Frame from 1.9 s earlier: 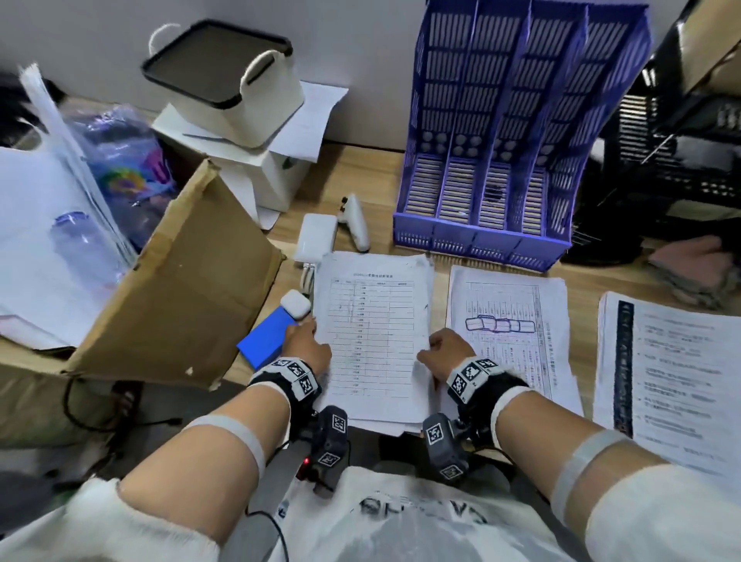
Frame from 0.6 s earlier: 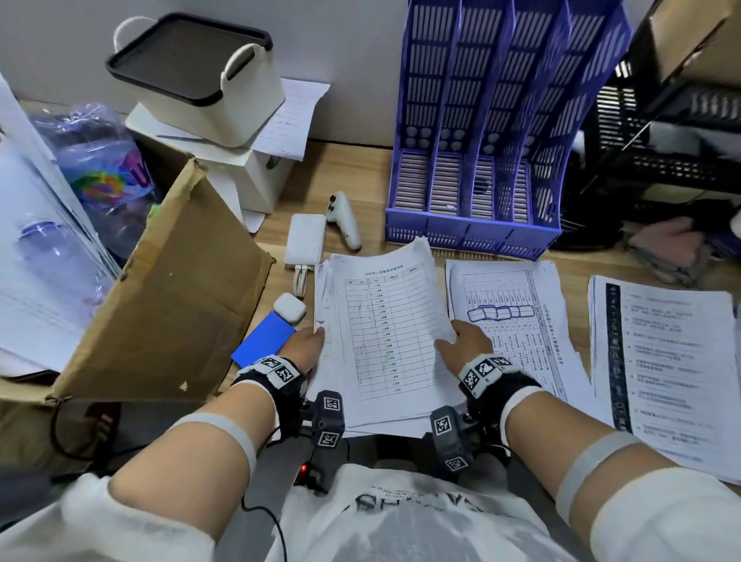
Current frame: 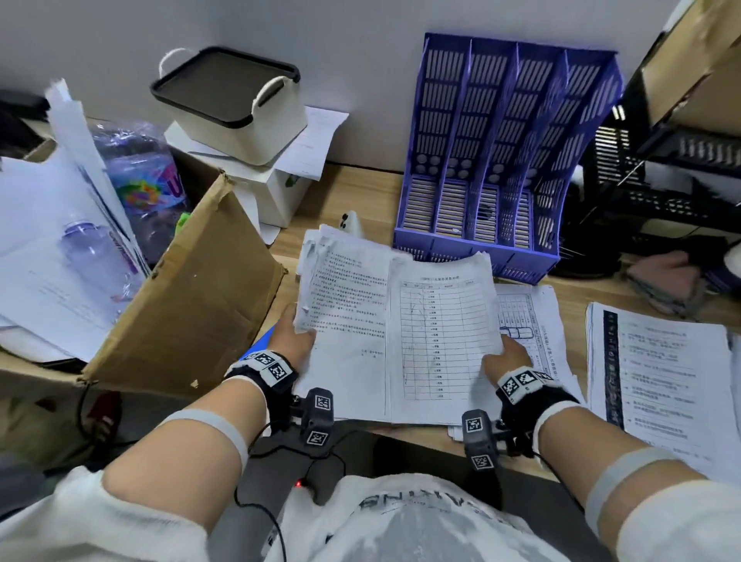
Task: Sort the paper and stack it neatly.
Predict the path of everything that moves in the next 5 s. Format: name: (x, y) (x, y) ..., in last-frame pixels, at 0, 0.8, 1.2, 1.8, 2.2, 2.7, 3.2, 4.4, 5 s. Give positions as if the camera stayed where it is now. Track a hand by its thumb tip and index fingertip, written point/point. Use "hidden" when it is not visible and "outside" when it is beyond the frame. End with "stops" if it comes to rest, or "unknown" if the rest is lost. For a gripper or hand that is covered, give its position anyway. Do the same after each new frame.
stack of printed table forms: (443, 338) (429, 339) (421, 339) stops
bundle of signed text pages: (344, 319) (510, 280) (671, 365) (652, 423) (662, 424) (662, 421) (687, 422) (675, 427) (702, 436)
left hand: (311, 331)/(311, 311) (451, 302)/(440, 277) (587, 341)/(584, 333) (576, 406)/(545, 393) (562, 406)/(554, 395) (565, 395)/(532, 388) (576, 407)/(553, 395) (596, 422)/(565, 400) (572, 408)/(552, 400)
right hand: (493, 356)/(485, 357) (611, 293)/(576, 292) (740, 412)/(728, 383) (723, 473)/outside outside outside/(729, 466) outside (693, 473)/outside outside

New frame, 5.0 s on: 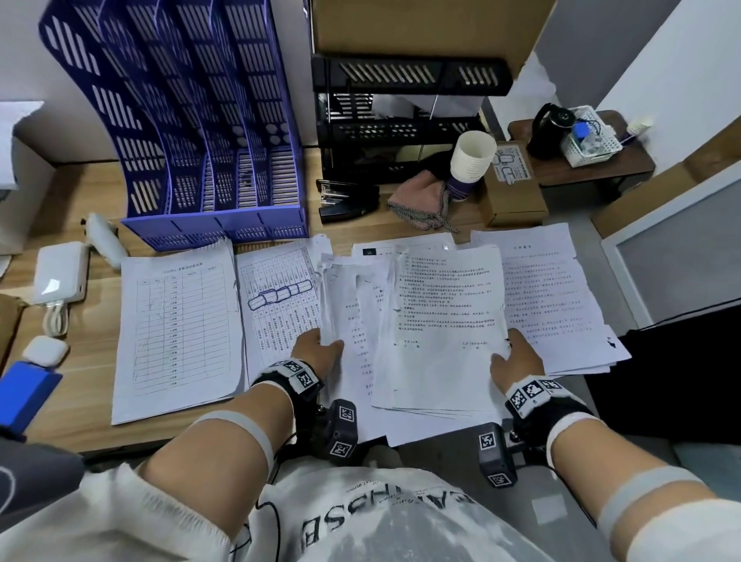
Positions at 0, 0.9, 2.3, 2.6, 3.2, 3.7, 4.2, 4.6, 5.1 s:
bundle of signed text pages: (446, 324) (464, 329) (402, 333) (401, 348) (522, 271) (529, 283) stops
worksheets with small pictures: hidden hidden hidden hidden (402, 338) (385, 328) (374, 341) (377, 338) (325, 323)
left hand: (341, 341)/(333, 339) (339, 342)/(331, 336) (343, 340)/(354, 335) (351, 339)/(360, 337) (353, 324)/(330, 316) (342, 316)/(340, 314) (317, 343)/(317, 343) (309, 343)/(302, 334) (173, 330)/(171, 329)
right hand: (500, 356)/(500, 338) (513, 360)/(511, 340) (448, 329)/(449, 306) (445, 349)/(442, 338) (596, 261)/(587, 247) (438, 309)/(449, 303) (432, 329)/(429, 340) (428, 331)/(433, 335) (382, 298)/(374, 298)

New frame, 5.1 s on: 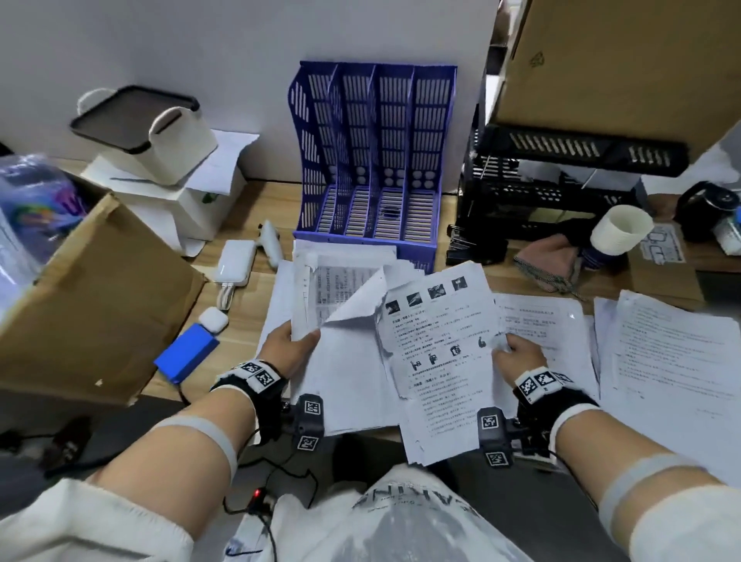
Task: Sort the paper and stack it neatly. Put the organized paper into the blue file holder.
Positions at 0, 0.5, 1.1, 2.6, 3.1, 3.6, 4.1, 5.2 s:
stack of printed table forms: (281, 307) hidden hidden (317, 335) (298, 313) (270, 243) (297, 271) (319, 111)
worksheets with small pictures: (440, 359) (440, 338) (414, 342) hidden hidden hidden hidden hidden
densely printed column sheets: (342, 313) (290, 343) (252, 312) (383, 315) stops
left hand: (322, 331)/(319, 330) (255, 338)/(254, 338) (216, 315)/(217, 317) (274, 332)/(265, 318) (260, 313)/(264, 309) (240, 266)/(234, 250) (261, 277)/(261, 272) (315, 220)/(320, 179)
right hand: (504, 351)/(493, 349) (488, 338)/(488, 330) (455, 351)/(481, 337) (362, 347)/(373, 342) (326, 336)/(353, 317) (308, 261)/(298, 241) (323, 279)/(336, 271) (322, 125)/(321, 95)

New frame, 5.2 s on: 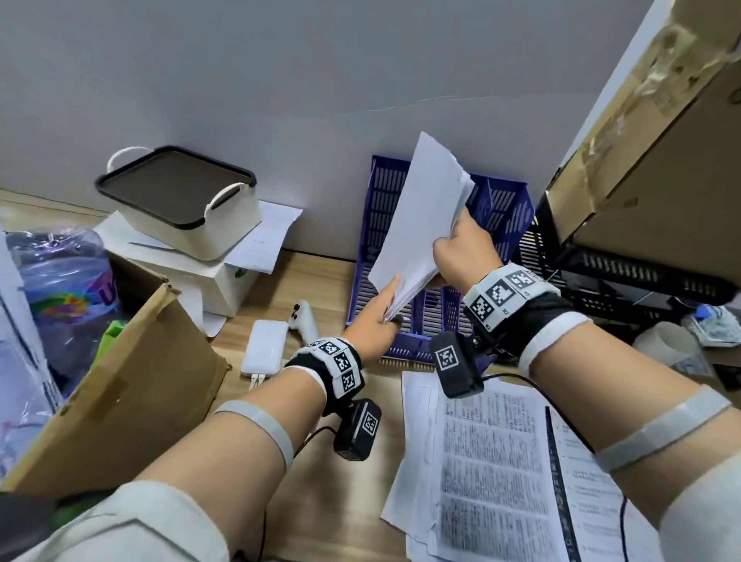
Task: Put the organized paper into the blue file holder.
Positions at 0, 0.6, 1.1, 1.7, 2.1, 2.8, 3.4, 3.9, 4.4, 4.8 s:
stack of printed table forms: (419, 220) (377, 196) (381, 188) (371, 242) (383, 260) stops
densely printed column sheets: (486, 469) (486, 469) (486, 469) (486, 469) (486, 469) (475, 459) (446, 395) (453, 388) (463, 382) (460, 388)
left hand: (392, 325)/(397, 279) (370, 282)/(371, 270) (386, 274)/(385, 260) (359, 305)/(361, 314) (420, 429)/(405, 434) (420, 432)/(418, 432) (407, 366)/(389, 338) (421, 373)/(408, 334) (406, 354)/(435, 327) (413, 358)/(424, 332)
right hand: (442, 245)/(433, 210) (374, 234)/(365, 200) (383, 231)/(382, 201) (418, 334)/(401, 320) (508, 464)/(527, 460) (523, 444)/(553, 437) (496, 388)/(499, 362) (494, 406)/(492, 384) (515, 387)/(514, 367) (509, 385)/(507, 368)

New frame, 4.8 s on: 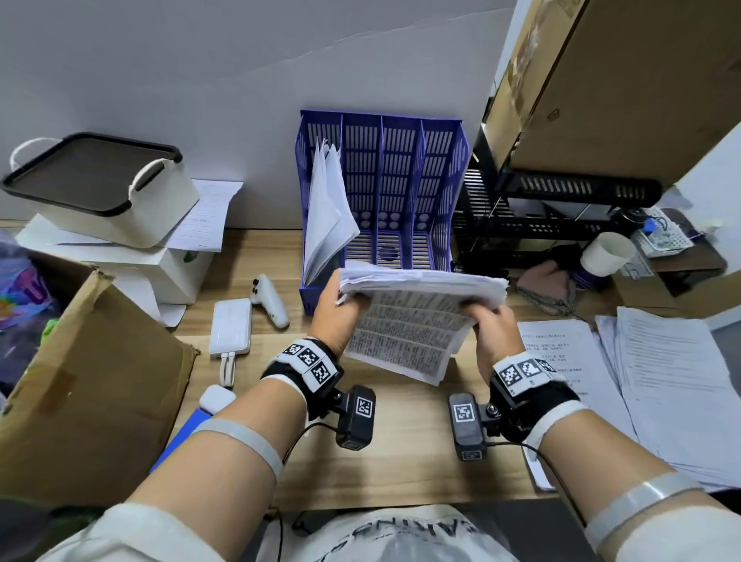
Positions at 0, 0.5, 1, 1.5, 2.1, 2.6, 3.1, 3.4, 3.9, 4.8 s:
stack of printed table forms: (328, 214) (328, 214) (328, 214) (328, 214) (307, 197) (326, 214) stops
paper stack with black stripe: (570, 365) (570, 365) (570, 365) (570, 365) (570, 365) (570, 365) (570, 365) (599, 391) (562, 383) (519, 298)
densely printed column sheets: (415, 319) (413, 315) (457, 241) (407, 196) (369, 171) (366, 209) stops
left hand: (367, 301)/(374, 275) (369, 329)/(369, 326) (389, 289)/(406, 255) (368, 274)/(356, 253) (338, 260)/(320, 226) (361, 286)/(352, 278) (515, 384)/(497, 371) (531, 381)/(495, 366) (506, 373)/(501, 359) (468, 320)/(468, 329)
right hand: (462, 309)/(458, 295) (467, 298)/(460, 280) (358, 256)/(374, 277) (408, 224)/(405, 213) (360, 202)/(360, 190) (393, 252)/(382, 235) (603, 399)/(606, 382) (611, 404)/(612, 393) (569, 401)/(571, 387) (495, 335)/(517, 343)

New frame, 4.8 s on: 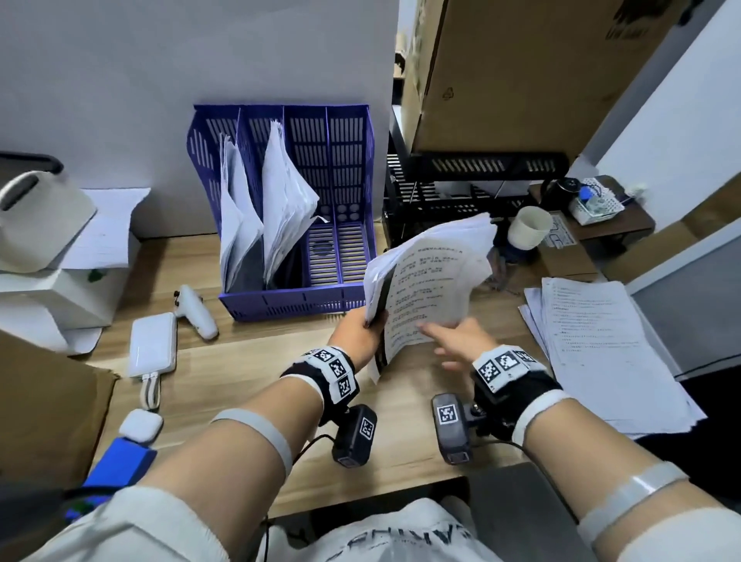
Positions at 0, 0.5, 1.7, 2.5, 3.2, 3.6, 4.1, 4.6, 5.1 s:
paper stack with black stripe: (431, 284) (400, 224) (339, 170) (317, 208) stops
stack of plain text documents: (608, 351) (608, 351) (608, 351) (608, 351) (601, 351) (610, 349) (606, 349) (550, 332) (526, 255)
densely printed column sheets: (286, 206) (286, 206) (258, 184) (283, 210) stops
left hand: (387, 310)/(391, 319) (383, 286)/(381, 251) (297, 247)/(275, 217) (327, 270)/(321, 278) (550, 354)/(545, 348) (568, 347)/(557, 346) (574, 354)/(562, 346) (505, 355)/(510, 327) (468, 275)/(452, 254)
right hand: (414, 323)/(441, 326) (391, 247)/(393, 253) (313, 203)/(344, 196) (332, 257)/(330, 230) (635, 377)/(648, 360) (637, 381)/(655, 374) (624, 387)/(640, 372) (571, 356)/(593, 335) (553, 279)/(549, 270)

